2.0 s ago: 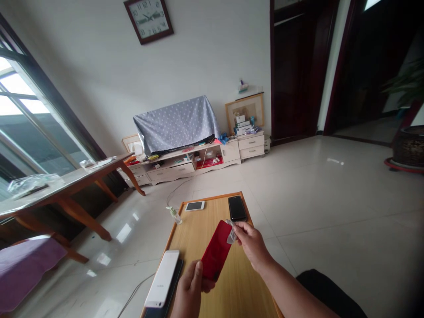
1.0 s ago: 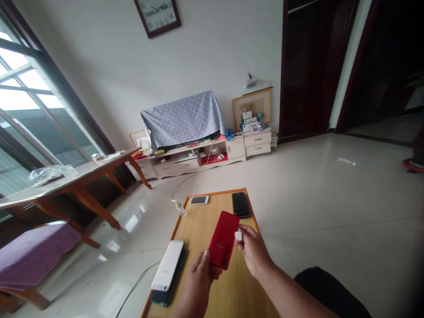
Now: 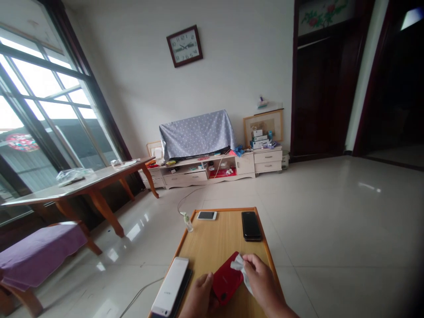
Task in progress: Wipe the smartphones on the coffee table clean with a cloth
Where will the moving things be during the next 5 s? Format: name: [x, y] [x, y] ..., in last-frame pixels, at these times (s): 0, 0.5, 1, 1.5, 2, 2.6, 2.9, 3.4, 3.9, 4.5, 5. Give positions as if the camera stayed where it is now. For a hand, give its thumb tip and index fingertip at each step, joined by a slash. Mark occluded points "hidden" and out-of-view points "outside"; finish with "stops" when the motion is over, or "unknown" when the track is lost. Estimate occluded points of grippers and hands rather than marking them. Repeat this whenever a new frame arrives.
red smartphone: [227, 279] [225, 274] [225, 274] [224, 272] [224, 272] [224, 274] [223, 274] [222, 272] [221, 272] [220, 272] [217, 276]
small white cloth: [240, 267] [233, 273] [230, 274] [228, 281] [229, 280] [224, 280] [224, 275] [222, 268] [224, 263] [227, 257] [226, 258]
left hand: [216, 269]/[216, 287] [222, 294]/[215, 278] [224, 295]/[213, 274] unknown
right hand: [244, 259]/[242, 261] [236, 268]/[235, 269] [233, 268]/[232, 270] [229, 271]/[228, 271] [230, 274]/[229, 274] [225, 283]/[220, 272] [222, 293]/[216, 274] [220, 292]/[218, 272] [222, 278]/[220, 265] [223, 270]/[224, 261] [223, 270]/[223, 262]

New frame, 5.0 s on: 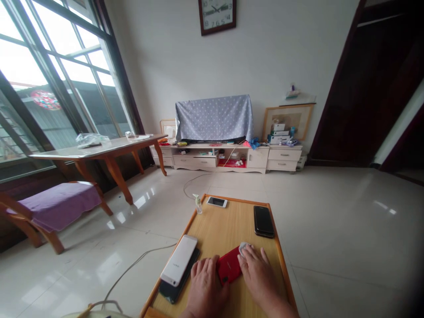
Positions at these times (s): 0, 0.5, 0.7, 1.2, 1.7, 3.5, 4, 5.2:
red smartphone: [233, 264] [227, 266] [230, 263] [224, 266] [225, 263] [226, 276] [226, 272] [220, 276]
small white cloth: [243, 248] [232, 251] [216, 261] [238, 245] [238, 251] [231, 279] [229, 272] [233, 268]
left hand: [223, 284]/[221, 260] [218, 287]/[215, 261] [212, 281]/[211, 257] [216, 288]/[208, 255] [215, 283]/[211, 257] [222, 286]/[220, 265] [218, 282]/[221, 262] unknown
right hand: [240, 259]/[238, 251] [228, 264]/[227, 254] [214, 278]/[209, 266] [234, 258]/[233, 248] [234, 269]/[232, 257] [234, 282]/[234, 284] [238, 274]/[230, 272] [230, 282]/[227, 269]

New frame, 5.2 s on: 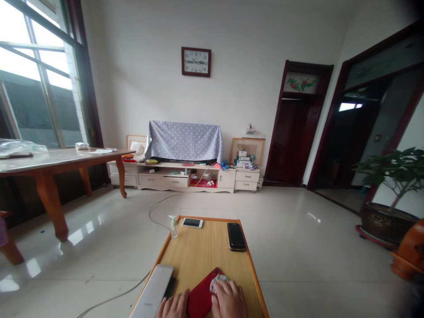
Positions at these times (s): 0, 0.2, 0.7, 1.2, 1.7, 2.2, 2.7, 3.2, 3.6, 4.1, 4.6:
red smartphone: [205, 295] [204, 295] [205, 295] [207, 295] [205, 297] [201, 301] [200, 303] [207, 299] [207, 298] [206, 301] [211, 298]
small white cloth: [217, 283] [216, 282] [218, 284] [225, 282] [223, 279] [216, 278] [211, 275] [209, 297] [221, 287] [218, 291] [200, 302]
right hand: [215, 298]/[212, 286] [216, 293]/[212, 285] [210, 310]/[207, 288] [214, 298]/[213, 286] [212, 293]/[211, 282] [206, 289]/[203, 282] [204, 281]/[200, 285] outside/[200, 308] [219, 312]/[212, 298] [224, 282]/[222, 276] outside/[199, 300]

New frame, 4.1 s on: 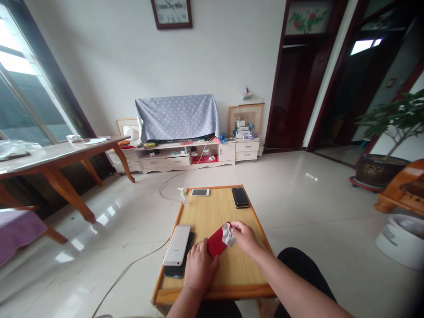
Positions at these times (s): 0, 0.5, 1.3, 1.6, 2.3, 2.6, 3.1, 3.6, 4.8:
small white cloth: [228, 234] [215, 242] [226, 222] [210, 242] [208, 236] [214, 230] [230, 227] [227, 231] [218, 225]
right hand: [232, 228]/[230, 224] [216, 261]/[214, 241] [219, 241]/[221, 228] [207, 258]/[204, 244] [209, 245]/[206, 237] [210, 243]/[209, 234] [224, 242]/[227, 231] [221, 250]/[223, 239] [216, 237]/[214, 230]

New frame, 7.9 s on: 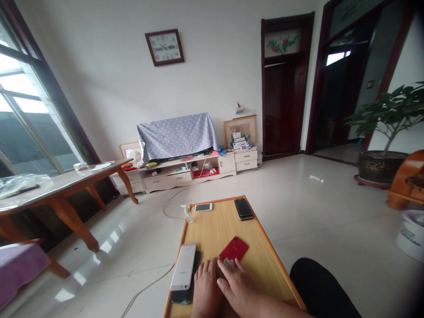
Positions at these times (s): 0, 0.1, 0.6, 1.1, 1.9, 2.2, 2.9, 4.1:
small white cloth: [224, 255] [223, 256] [220, 260] [214, 256] [230, 243] [231, 243] [231, 244] [230, 254]
left hand: [218, 277]/[217, 261] [222, 275]/[216, 258] [216, 276]/[211, 254] [221, 276]/[210, 253] [224, 277]/[219, 262] stops
right hand: [220, 279]/[217, 258] [224, 269]/[222, 251] [219, 271]/[217, 253] [216, 255]/[214, 244] [232, 246]/[229, 244] [233, 248]/[231, 237] [225, 265]/[227, 249] [229, 279]/[226, 259]

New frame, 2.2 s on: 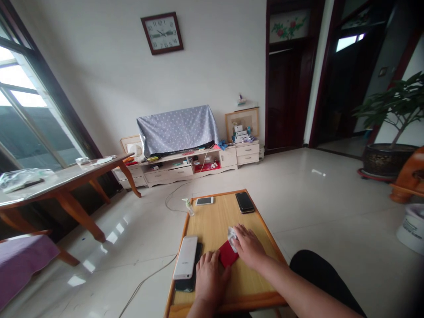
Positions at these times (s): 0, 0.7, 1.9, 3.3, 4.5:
small white cloth: [233, 236] [232, 237] [231, 247] [234, 235] [232, 237]
right hand: [234, 241]/[232, 230] [226, 257]/[229, 241] [230, 270]/[227, 251] [230, 250]/[228, 241] [226, 246]/[225, 250]

